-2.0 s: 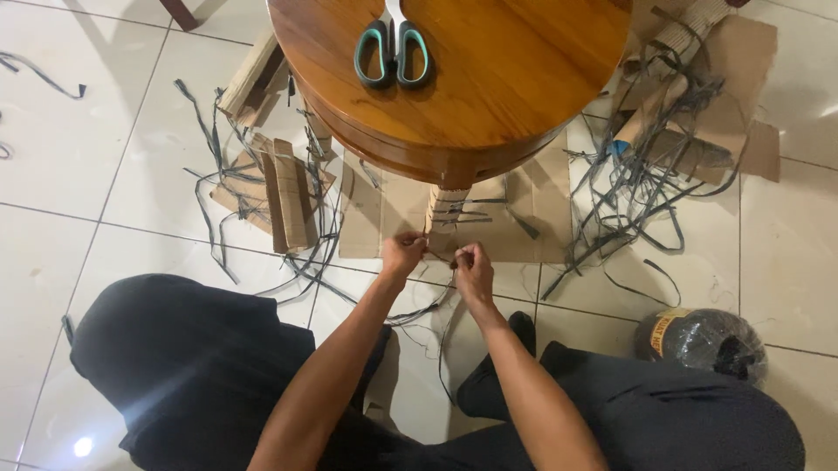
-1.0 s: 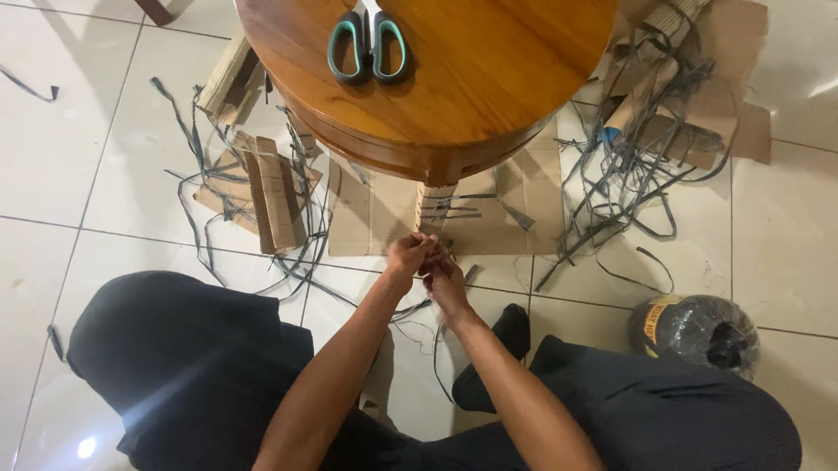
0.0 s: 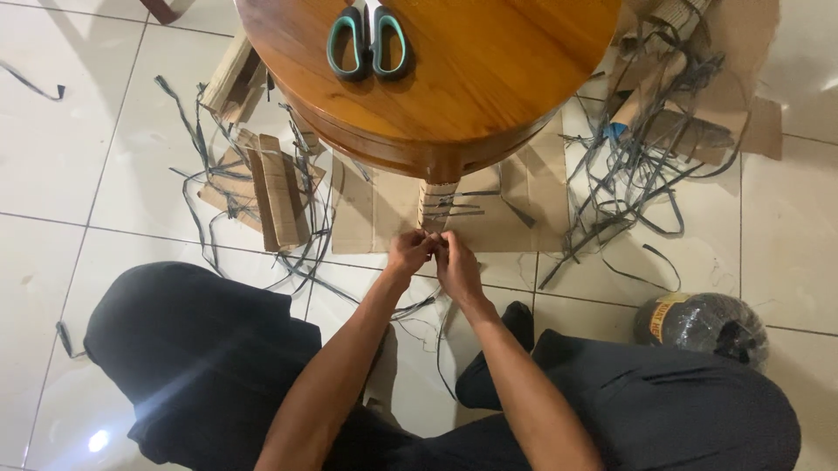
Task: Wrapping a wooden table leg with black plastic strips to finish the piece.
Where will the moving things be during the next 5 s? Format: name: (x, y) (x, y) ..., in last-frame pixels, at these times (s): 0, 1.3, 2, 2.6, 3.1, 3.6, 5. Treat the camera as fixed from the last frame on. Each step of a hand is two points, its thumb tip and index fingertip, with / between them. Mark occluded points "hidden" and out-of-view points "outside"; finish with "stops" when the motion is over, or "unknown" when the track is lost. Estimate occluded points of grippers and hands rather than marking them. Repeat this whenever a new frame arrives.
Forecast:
right hand: (435, 249)/(436, 239) (465, 239)/(460, 247) (438, 240)/(438, 247) (449, 232)/(446, 242) (447, 227)/(442, 236) (473, 231)/(456, 237) (443, 237)/(439, 241)

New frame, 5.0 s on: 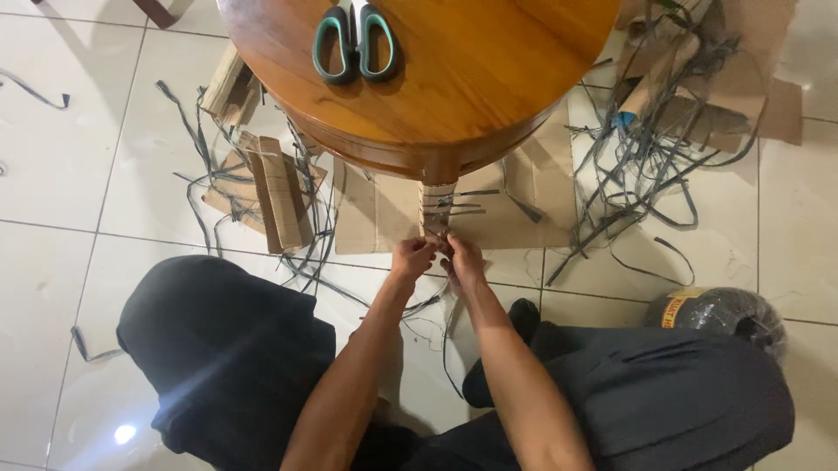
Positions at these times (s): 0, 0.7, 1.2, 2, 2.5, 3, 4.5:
black plastic tying strip: (440, 246) (439, 245) (439, 240) (444, 220) (449, 215) (452, 217) (447, 225)
right hand: (450, 236)/(445, 240) (454, 232)/(456, 233) (458, 233)/(458, 235) (472, 209)/(476, 207) (462, 194)/(471, 192) (469, 192)/(470, 190) (452, 225)/(451, 229)

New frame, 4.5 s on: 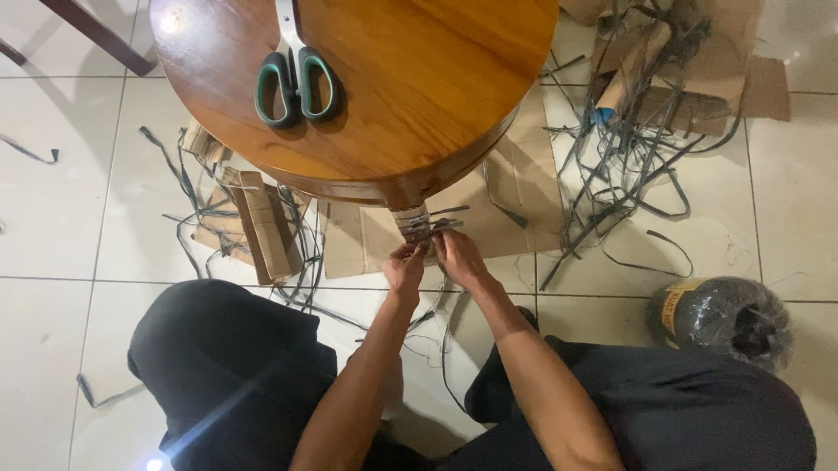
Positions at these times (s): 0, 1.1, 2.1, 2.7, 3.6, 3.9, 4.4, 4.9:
black plastic tying strip: (431, 237) (431, 247) (431, 246) (432, 246) (428, 247) (429, 242) (428, 240) (438, 252)
left hand: (426, 244)/(424, 249) (426, 240)/(423, 241) (426, 242)/(425, 246) (425, 245)/(422, 248) (428, 249)/(430, 249) (426, 246)/(425, 243) (417, 246)/(416, 245) (409, 253)/(408, 248)
right hand: (434, 237)/(435, 241) (432, 249)/(438, 251) (432, 242)/(433, 253) (435, 246)/(430, 247) (436, 236)/(433, 244) (433, 233)/(429, 246) (438, 232)/(437, 236) (465, 236)/(464, 238)

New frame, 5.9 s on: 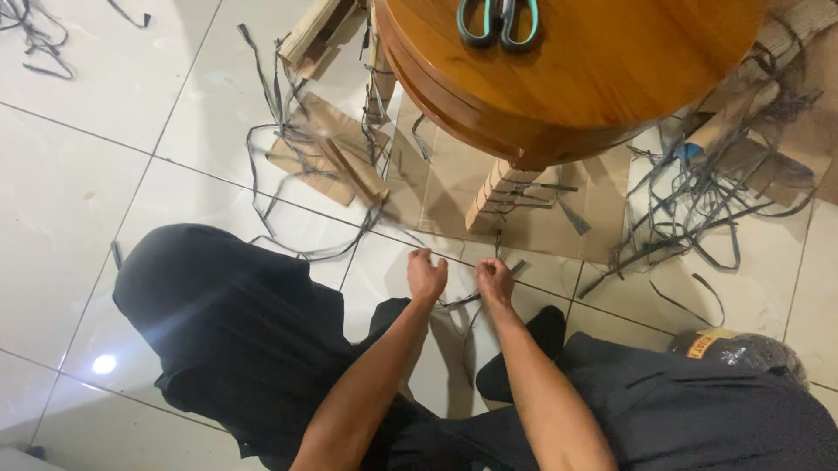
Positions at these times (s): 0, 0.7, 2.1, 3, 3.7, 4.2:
black plastic tying strip: (498, 249) (470, 255) (453, 250) (461, 235) (472, 222) (459, 239)
folded cardboard sleeve: (343, 164) (360, 143) stops
left hand: (441, 261)/(430, 251) (346, 217)/(316, 213) (457, 242)/(454, 238) (448, 216)/(456, 201) (428, 208)/(434, 209) (451, 238)/(452, 238)
right hand: (479, 265)/(480, 264) (517, 284)/(514, 284) (464, 254)/(452, 263) (481, 224)/(481, 222) (496, 240)/(491, 240) (484, 246)/(485, 248)

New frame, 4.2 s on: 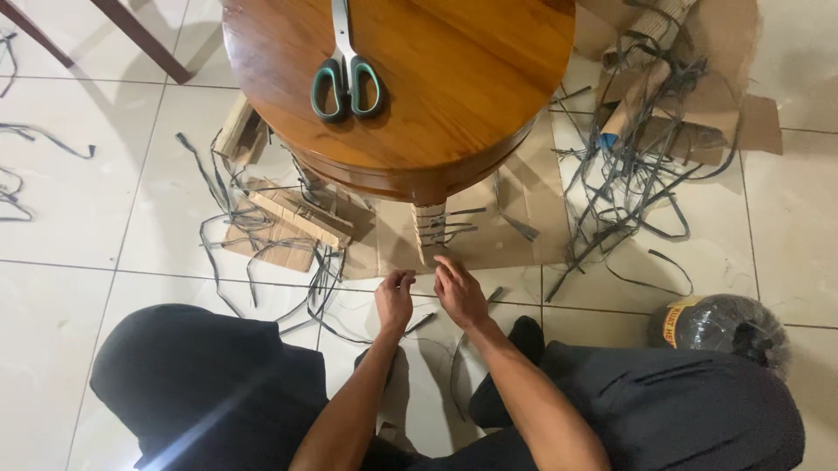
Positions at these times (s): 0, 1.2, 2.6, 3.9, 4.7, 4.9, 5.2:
black plastic tying strip: (424, 272) (422, 266) (432, 268) (439, 270) stops
left hand: (412, 274)/(413, 274) (434, 277)/(435, 280) (427, 271)/(427, 270) (423, 257)/(424, 262) (415, 259)/(411, 265) (430, 260)/(428, 263) (434, 259)/(432, 262)
right hand: (439, 276)/(441, 277) (430, 272)/(422, 261) (444, 263)/(445, 264) (453, 255)/(452, 260) (457, 246)/(456, 244) stops

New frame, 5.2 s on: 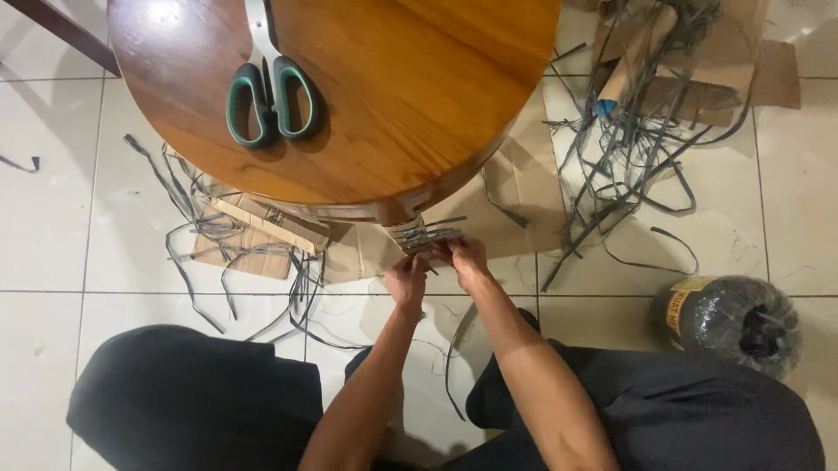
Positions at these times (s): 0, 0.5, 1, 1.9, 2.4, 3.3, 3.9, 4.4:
right hand: (449, 235)/(443, 238) (444, 251)/(452, 253) (423, 270)/(425, 268) (430, 260)/(429, 260) (427, 257)/(424, 258) stops

